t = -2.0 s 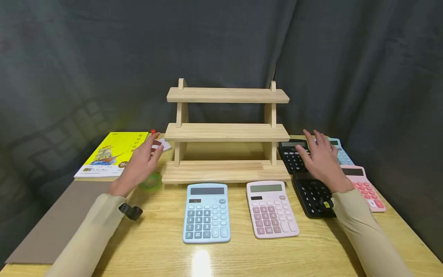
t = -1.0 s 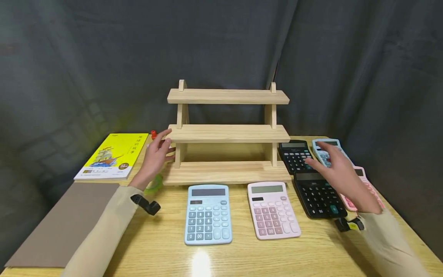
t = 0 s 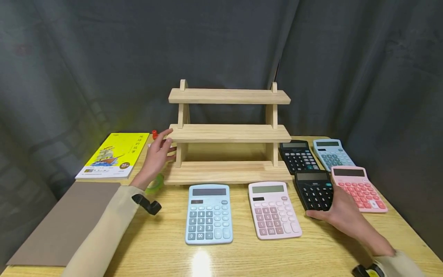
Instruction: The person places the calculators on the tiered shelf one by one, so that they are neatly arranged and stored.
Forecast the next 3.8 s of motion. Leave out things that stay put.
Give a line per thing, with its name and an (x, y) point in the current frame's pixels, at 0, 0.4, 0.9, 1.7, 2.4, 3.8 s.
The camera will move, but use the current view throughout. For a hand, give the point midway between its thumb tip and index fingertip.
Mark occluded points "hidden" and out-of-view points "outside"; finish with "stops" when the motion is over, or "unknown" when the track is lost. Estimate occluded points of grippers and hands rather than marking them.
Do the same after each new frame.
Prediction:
black calculator with black keys: (317, 192) (315, 193) (317, 192) (324, 179) (268, 114) (201, 86)
right hand: (322, 193) (322, 195) (323, 194) (330, 187) (273, 121) (201, 90)

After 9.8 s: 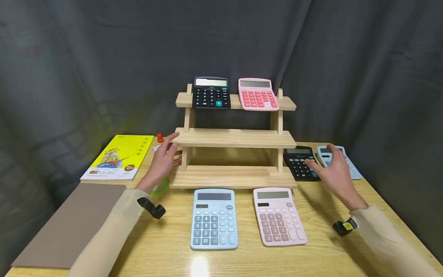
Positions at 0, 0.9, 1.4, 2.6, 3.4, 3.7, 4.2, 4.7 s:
black calculator with gray keys: (301, 163) (301, 163) (301, 164) (301, 149) (216, 132) (210, 131) stops
right hand: (323, 152) (310, 168) (308, 168) (306, 156) (220, 138) (211, 137) (210, 135) (276, 148)

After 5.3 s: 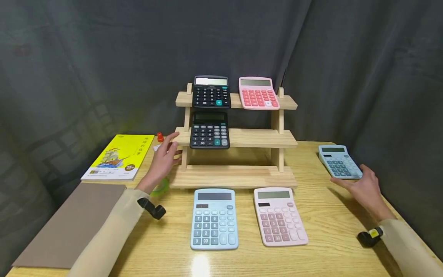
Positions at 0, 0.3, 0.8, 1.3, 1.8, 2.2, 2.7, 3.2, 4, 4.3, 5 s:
light blue calculator: (340, 162) (340, 161) (337, 161) (338, 161) (316, 149) (274, 137) (262, 130) stops
light blue calculator: (215, 219) (215, 219) (215, 219) (215, 219) (215, 219) (215, 219) (215, 219) (215, 219) (215, 219) (215, 219) (203, 220)
right hand: (356, 172) (359, 172) (349, 167) (350, 168) (324, 157) (282, 144) (264, 135) (264, 131) (247, 202) (225, 223) (200, 228)

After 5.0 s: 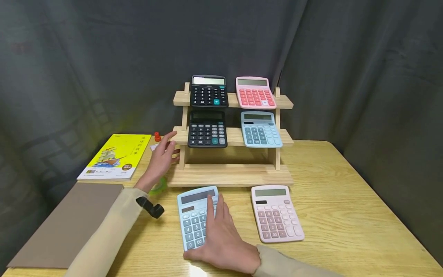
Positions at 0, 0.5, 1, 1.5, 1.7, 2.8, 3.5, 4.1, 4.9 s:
light blue calculator: (201, 219) (201, 219) (207, 214) (211, 172) (207, 170) stops
pale pink calculator with mauve keys: (277, 214) (277, 214) (277, 214) (277, 214) (277, 214) (277, 214) (273, 214) (274, 215) (260, 169)
right hand: (199, 226) (199, 228) (209, 223) (210, 177) (207, 174) (277, 216) (278, 223) (277, 223) (264, 175)

